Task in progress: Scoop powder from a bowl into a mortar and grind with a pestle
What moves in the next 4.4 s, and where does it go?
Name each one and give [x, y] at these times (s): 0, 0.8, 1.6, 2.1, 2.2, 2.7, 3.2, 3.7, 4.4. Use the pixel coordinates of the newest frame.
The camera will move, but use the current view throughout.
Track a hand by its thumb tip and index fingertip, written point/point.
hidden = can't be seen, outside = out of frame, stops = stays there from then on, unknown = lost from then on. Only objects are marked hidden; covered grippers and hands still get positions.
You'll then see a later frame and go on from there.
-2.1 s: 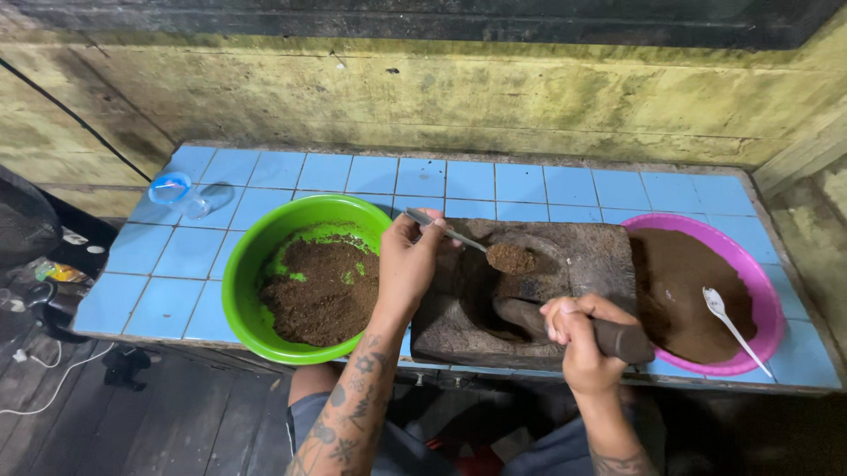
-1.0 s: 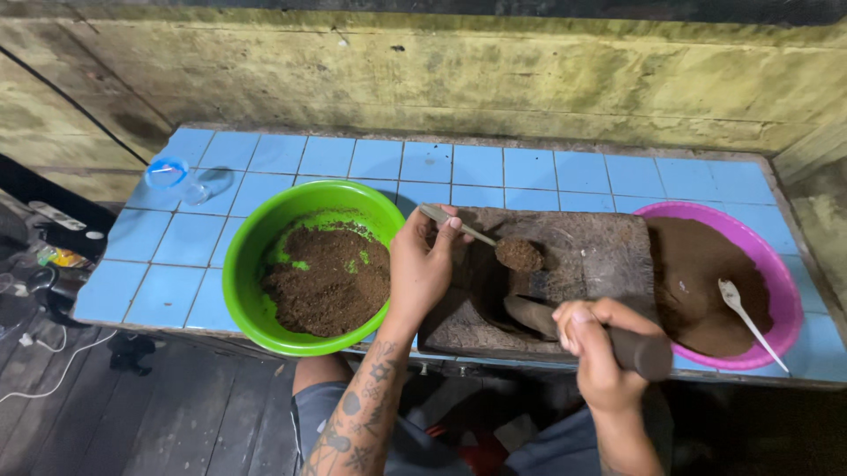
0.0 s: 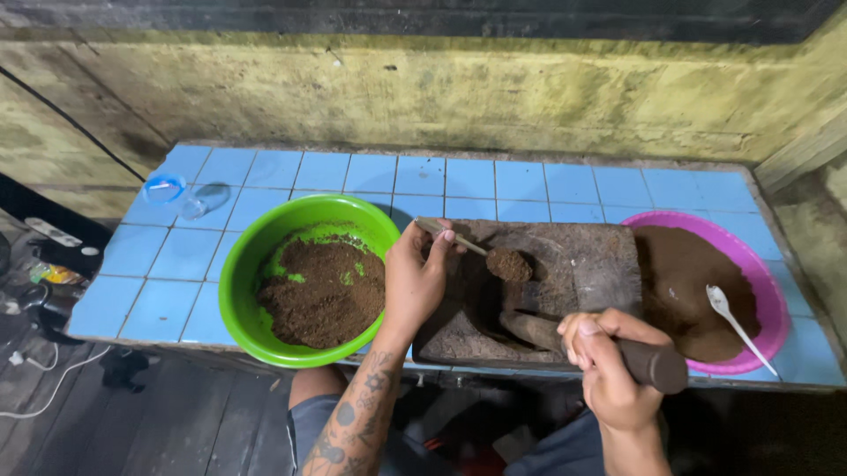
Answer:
dark wooden pestle: [592, 346] [576, 342] [567, 334] [577, 332] [582, 335] [556, 344] [564, 347] [609, 313] [570, 310]
left hand: [446, 233]/[450, 229] [451, 236]/[454, 233] [457, 239]/[459, 239] [460, 242]/[463, 241] stops
right hand: [584, 324]/[592, 364] [561, 324]/[559, 357] [558, 310]/[561, 351] [570, 310]/[573, 344] [578, 314]/[582, 351] [538, 325]/[553, 363] [555, 329]/[561, 366] [604, 282]/[604, 315] [542, 286]/[544, 324]

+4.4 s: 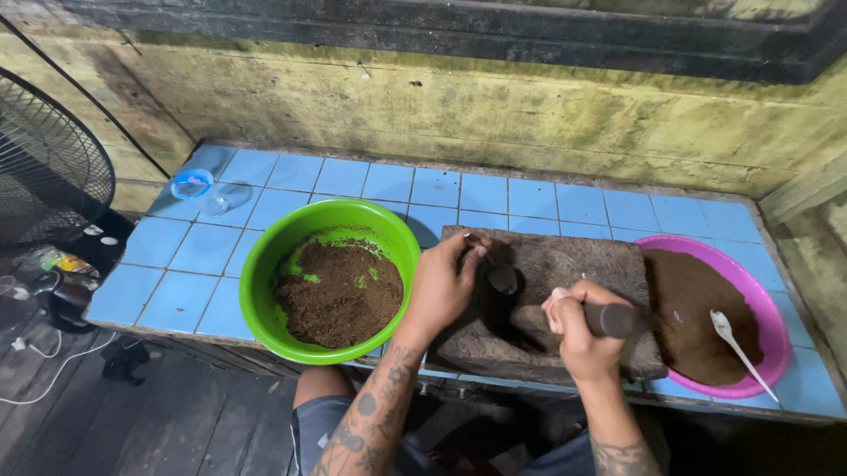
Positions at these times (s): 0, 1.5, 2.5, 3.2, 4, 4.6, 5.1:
metal spoon: [492, 263] [495, 217] [493, 202] [467, 195] [490, 197] [495, 205] [493, 204]
dark wooden pestle: [586, 319] [593, 356] [588, 353] [590, 349] [581, 344] [581, 353] [582, 341]
left hand: [481, 250]/[488, 246] [476, 233]/[485, 232] [504, 267]/[498, 221] [483, 259]/[491, 243] [470, 233]/[480, 224] [482, 254]/[498, 228] [496, 258]/[491, 226]
right hand: [559, 294]/[561, 331] [579, 339]/[589, 379] [576, 337]/[586, 372] [579, 332]/[584, 366] [566, 324]/[575, 362] [568, 338]/[577, 373] [573, 320]/[576, 358]

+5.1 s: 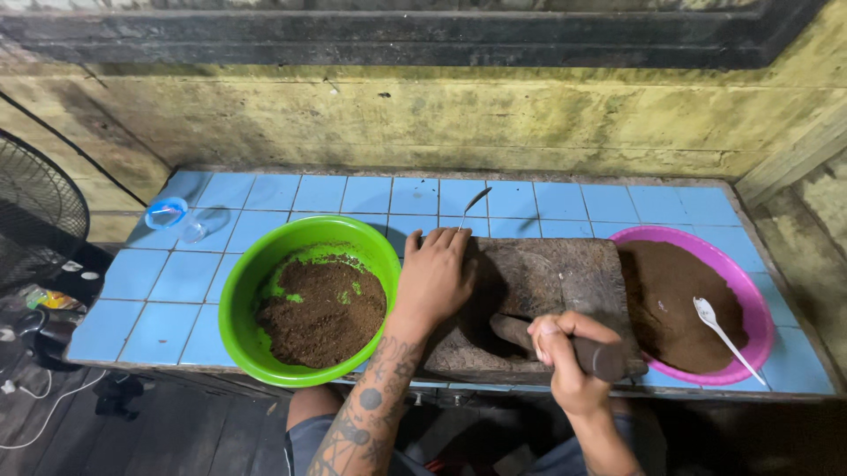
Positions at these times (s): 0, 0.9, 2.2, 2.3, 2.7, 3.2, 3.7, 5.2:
metal spoon: [467, 210] [466, 209] [453, 224] [455, 227] [453, 225] [447, 216] [451, 201] [473, 214]
dark wooden pestle: [557, 344] [576, 361] [557, 362] [553, 360] [556, 358] [559, 347] [548, 341] [571, 349]
left hand: [474, 264]/[467, 233] [470, 261]/[470, 237] [464, 262]/[469, 221] [472, 255]/[474, 232] [477, 248]/[470, 238] [494, 269]/[461, 205] [455, 252]/[467, 218] [450, 243]/[454, 224]
right hand: [547, 323]/[553, 361] [553, 338]/[571, 381] [530, 352]/[551, 384] [524, 350]/[548, 380] [535, 345]/[559, 378] [544, 332]/[557, 366] [531, 323]/[543, 358] [552, 328]/[567, 373]

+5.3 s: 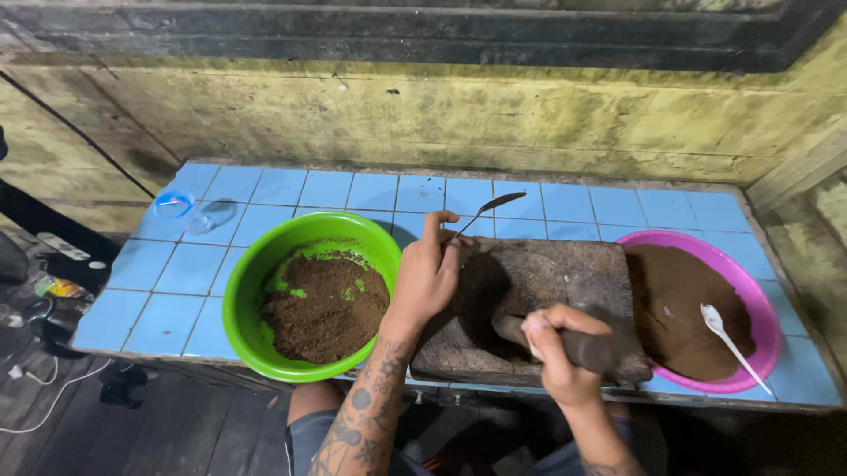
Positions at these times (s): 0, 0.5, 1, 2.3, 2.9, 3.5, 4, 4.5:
dark wooden pestle: [555, 338] [571, 364] [576, 353] [572, 360] [555, 358] [558, 359] [570, 358] [570, 347]
right hand: [535, 317]/[545, 353] [547, 346]/[565, 388] [558, 339]/[578, 375] [544, 344]/[565, 383] [519, 342]/[548, 380] [518, 341]/[550, 379] [539, 340]/[551, 378] [555, 325]/[562, 365]

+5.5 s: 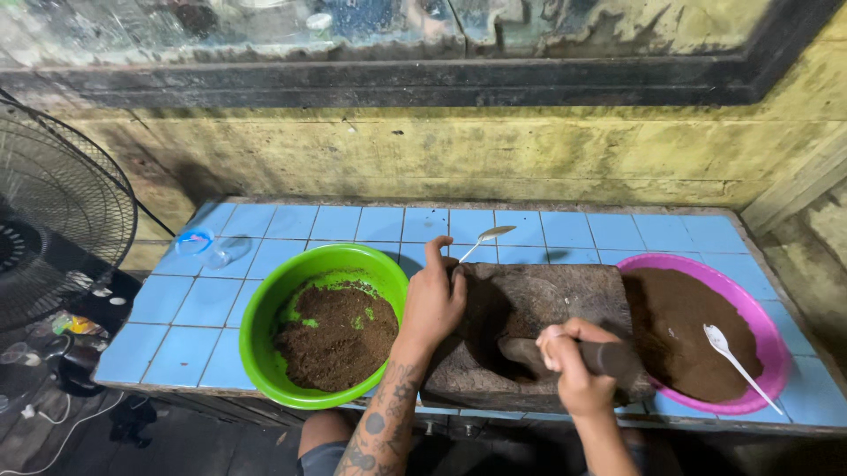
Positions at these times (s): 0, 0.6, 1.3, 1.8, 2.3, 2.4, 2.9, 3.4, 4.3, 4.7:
dark wooden pestle: [569, 356] [557, 363] [555, 366] [567, 365] [559, 374] [549, 361] [575, 370] [588, 373] [558, 359] [566, 363]
right hand: [554, 334]/[555, 367] [541, 339]/[550, 379] [540, 344]/[551, 382] [550, 342]/[563, 382] [534, 356]/[555, 395] [530, 344]/[543, 378] [550, 346]/[573, 388] [577, 353]/[596, 396] [544, 343]/[556, 372] [539, 339]/[545, 370]

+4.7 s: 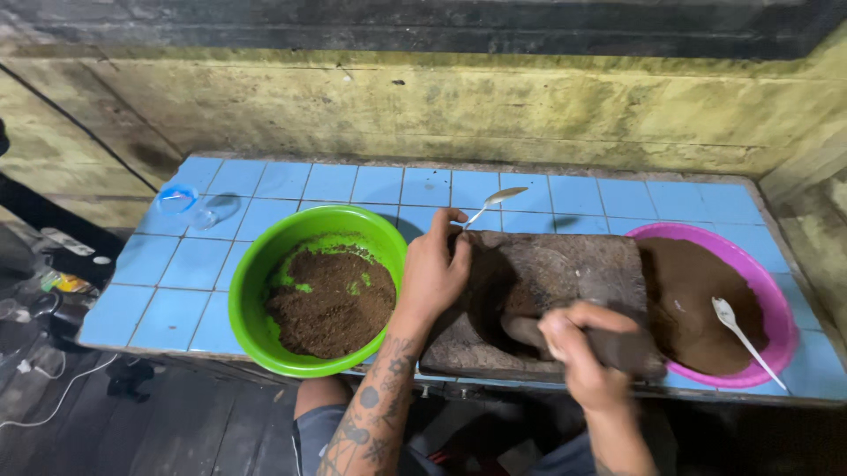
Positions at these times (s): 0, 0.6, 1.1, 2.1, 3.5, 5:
dark wooden pestle: [580, 342] [566, 338] [575, 358] [595, 362] [590, 335] [602, 340]
left hand: [465, 238]/[465, 222] [464, 244]/[466, 224] [467, 248]/[468, 225] [465, 241]/[466, 225] [465, 246]/[467, 228] [486, 286]/[489, 273]
right hand: [552, 316]/[556, 348] [541, 313]/[564, 354] [546, 333]/[564, 374] [582, 341]/[596, 386] [574, 307]/[578, 348] [594, 312]/[600, 350]

